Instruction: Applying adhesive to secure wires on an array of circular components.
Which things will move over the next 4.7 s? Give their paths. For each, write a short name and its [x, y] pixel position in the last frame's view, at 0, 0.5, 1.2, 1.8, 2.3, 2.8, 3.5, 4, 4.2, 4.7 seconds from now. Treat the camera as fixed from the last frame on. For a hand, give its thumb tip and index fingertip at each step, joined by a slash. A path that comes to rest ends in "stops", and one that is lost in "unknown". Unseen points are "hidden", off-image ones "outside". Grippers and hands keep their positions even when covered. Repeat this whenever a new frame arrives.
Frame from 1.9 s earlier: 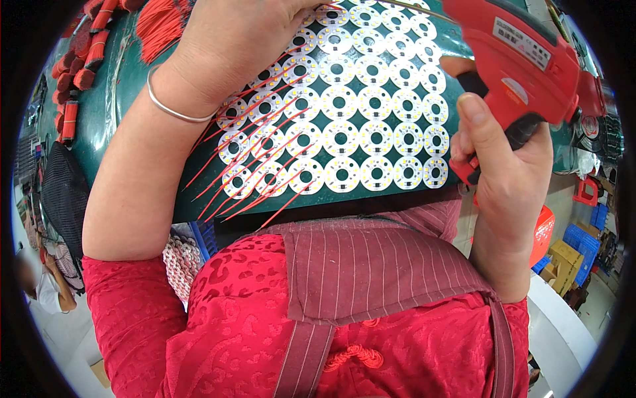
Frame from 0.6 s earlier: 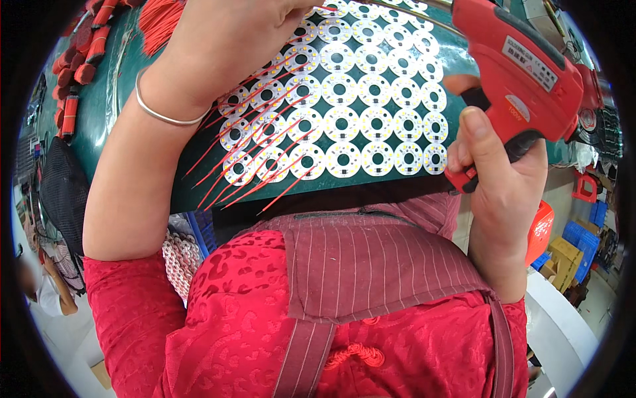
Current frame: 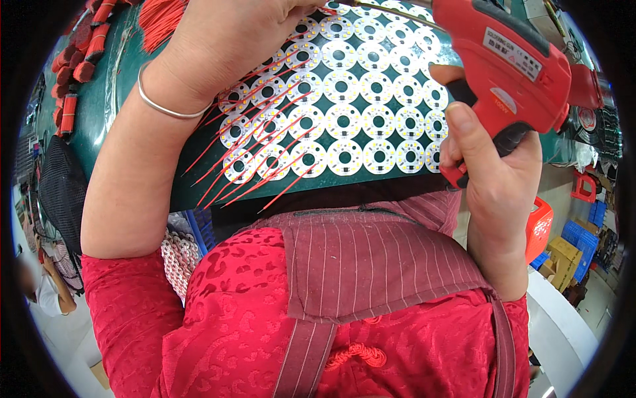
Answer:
red soldering gun: [500, 70] [524, 80] [532, 106] [520, 102] [511, 97] [528, 105] [521, 130] [507, 122] [499, 118] [518, 126]
small bunch of red wires: [326, 11] [329, 10] [336, 7] [337, 17] [333, 17] [335, 16] [319, 29] [326, 36] stops
left hand: [310, 4]/[319, 2] [314, 4]/[324, 3] [317, 2]/[330, 6] [326, 9]/[329, 12] [325, 10]/[326, 12] [320, 3]/[327, 4] [312, 22]/[315, 29] [313, 27]/[321, 31] [320, 29]/[328, 33] [315, 28]/[323, 32]
right hand: [462, 101]/[458, 76] [480, 106]/[475, 83] [481, 137]/[485, 93] [471, 129]/[476, 99] [460, 133]/[463, 101] [478, 137]/[481, 98] [472, 160]/[472, 121] [458, 152]/[461, 126] [453, 151]/[453, 125] [464, 154]/[469, 118]

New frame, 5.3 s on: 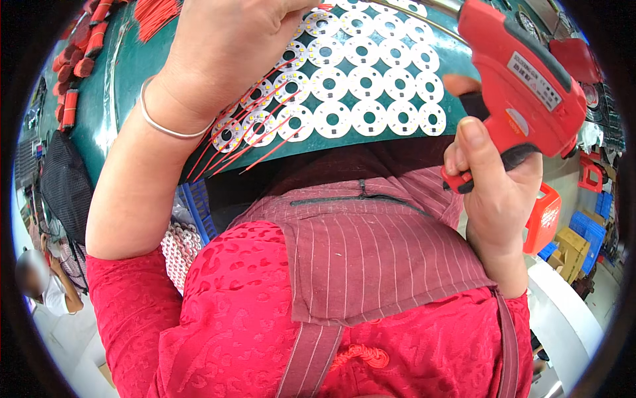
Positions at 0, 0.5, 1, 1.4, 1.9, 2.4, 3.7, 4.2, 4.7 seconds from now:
red soldering gun: [520, 90] [513, 96] [504, 92] [529, 97] [523, 115] [509, 117] [523, 134] [516, 135] [508, 132]
small bunch of red wires: [320, 7] [317, 11] [317, 11] [315, 12] [304, 18] [308, 26] [299, 26] [294, 29] hidden
left hand: outside [304, 5]/[311, 6] [308, 6]/[309, 7] [313, 2]/[313, 5] [298, 12]/[298, 16] [297, 22]/[304, 21] [305, 23]/[310, 25] [305, 29]/[310, 32] unknown
right hand: [468, 123]/[469, 81] [459, 132]/[462, 95] [453, 126]/[456, 94] [472, 126]/[477, 81] [469, 145]/[471, 104] [455, 152]/[457, 122] [473, 160]/[476, 118] [463, 164]/[469, 124] [453, 162]/[456, 133]

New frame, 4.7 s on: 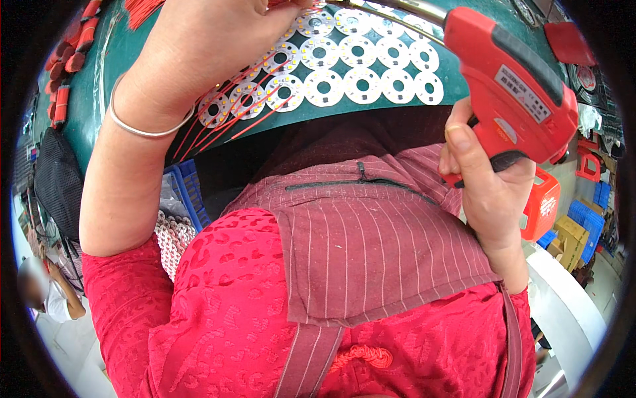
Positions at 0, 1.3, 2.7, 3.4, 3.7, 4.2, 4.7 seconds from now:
red soldering gun: [509, 99] [516, 124] [506, 121] [528, 130] [526, 138] [519, 140] [527, 141]
small bunch of red wires: hidden [298, 31] [295, 34] [259, 39] [306, 35] [308, 39] [315, 35]
right hand: [454, 132]/[455, 102] [460, 153]/[463, 119] [453, 150]/[450, 132] [473, 154]/[480, 100] [474, 163]/[480, 106] [468, 158]/[472, 127] [471, 161]/[474, 124]

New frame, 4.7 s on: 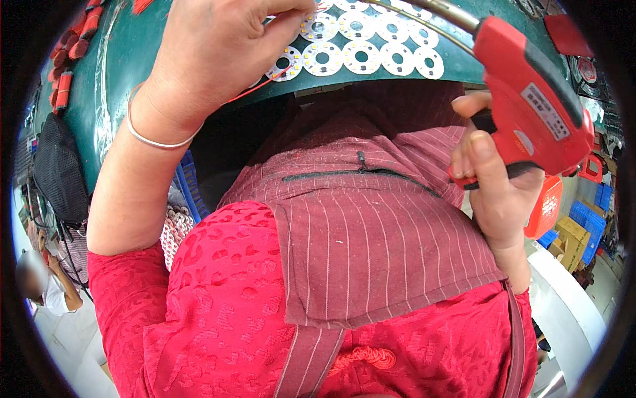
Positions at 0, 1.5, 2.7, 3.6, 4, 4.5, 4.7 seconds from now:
red soldering gun: [530, 113] [510, 133] [535, 114] [537, 121] [538, 131] [558, 169] [537, 150]
small bunch of red wires: [314, 10] [291, 35] outside hidden hidden [295, 8] [321, 41]
left hand: [304, 8]/[313, 6] [293, 29]/[294, 29] [149, 0]/outside outside outside [260, 3]/outside [304, 31]/[320, 29]
right hand: [475, 135]/[476, 98] [458, 155]/[464, 107] [495, 132]/[493, 93] [492, 141]/[495, 98] [491, 152]/[494, 112] [508, 174]/[524, 124] [488, 168]/[501, 118]

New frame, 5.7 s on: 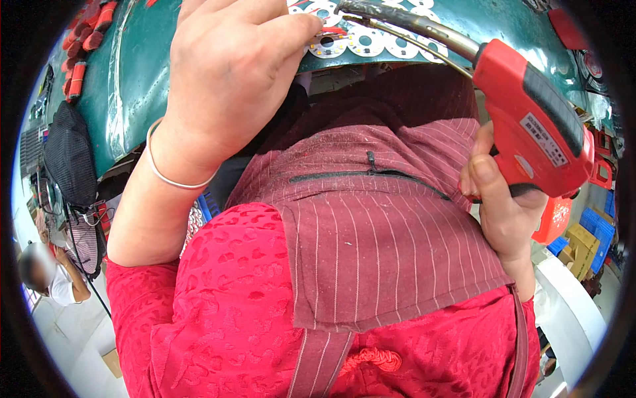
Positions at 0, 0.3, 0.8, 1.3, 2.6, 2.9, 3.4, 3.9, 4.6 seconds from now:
red soldering gun: [527, 136] [524, 135] [529, 135] [538, 144] [525, 150] [524, 150] [519, 145] [529, 150] [519, 146]
small bunch of red wires: [330, 31] [331, 32] [331, 32] [326, 30] [325, 52] [323, 53] stops
left hand: [316, 32]/[320, 29] [325, 32]/[324, 31] [327, 32]/[325, 29] [290, 31]/[295, 27] [302, 49]/[317, 44] [304, 51]/[316, 46] [305, 50]/[318, 45] [309, 51]/[318, 45] [292, 57]/[316, 43]
right hand: [476, 161]/[482, 116] [478, 153]/[491, 94] [473, 153]/[482, 111] [488, 159]/[492, 115] [470, 175]/[484, 121] [476, 174]/[490, 111] [469, 171]/[477, 127] [477, 168]/[488, 114] [473, 168]/[480, 117]

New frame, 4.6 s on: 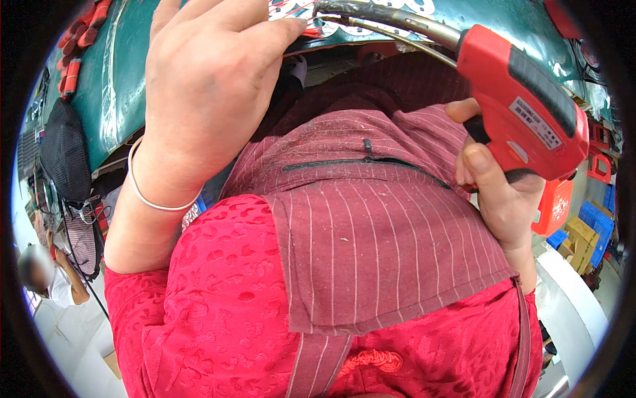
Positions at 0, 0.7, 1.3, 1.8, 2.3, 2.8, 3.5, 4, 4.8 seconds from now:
red soldering gun: [519, 123] [528, 126] [535, 125] [533, 137] [526, 136] [537, 144] [550, 137] hidden hidden
small bunch of red wires: [310, 33] [308, 33] [316, 31] [323, 42] [333, 41] [338, 39] [314, 34] outside outside
left hand: [282, 37]/[306, 23] [285, 36]/[301, 26] [270, 30]/[305, 12] [322, 31]/[311, 35] [347, 31]/[344, 33] [307, 32]/[318, 31] [277, 35]/[286, 25] outside outside
right hand: [472, 146]/[477, 96] [476, 147]/[482, 96] [487, 145]/[489, 91] [490, 161]/[485, 130] [487, 157]/[485, 109] [493, 164]/[492, 122] [506, 150]/[502, 107] unknown

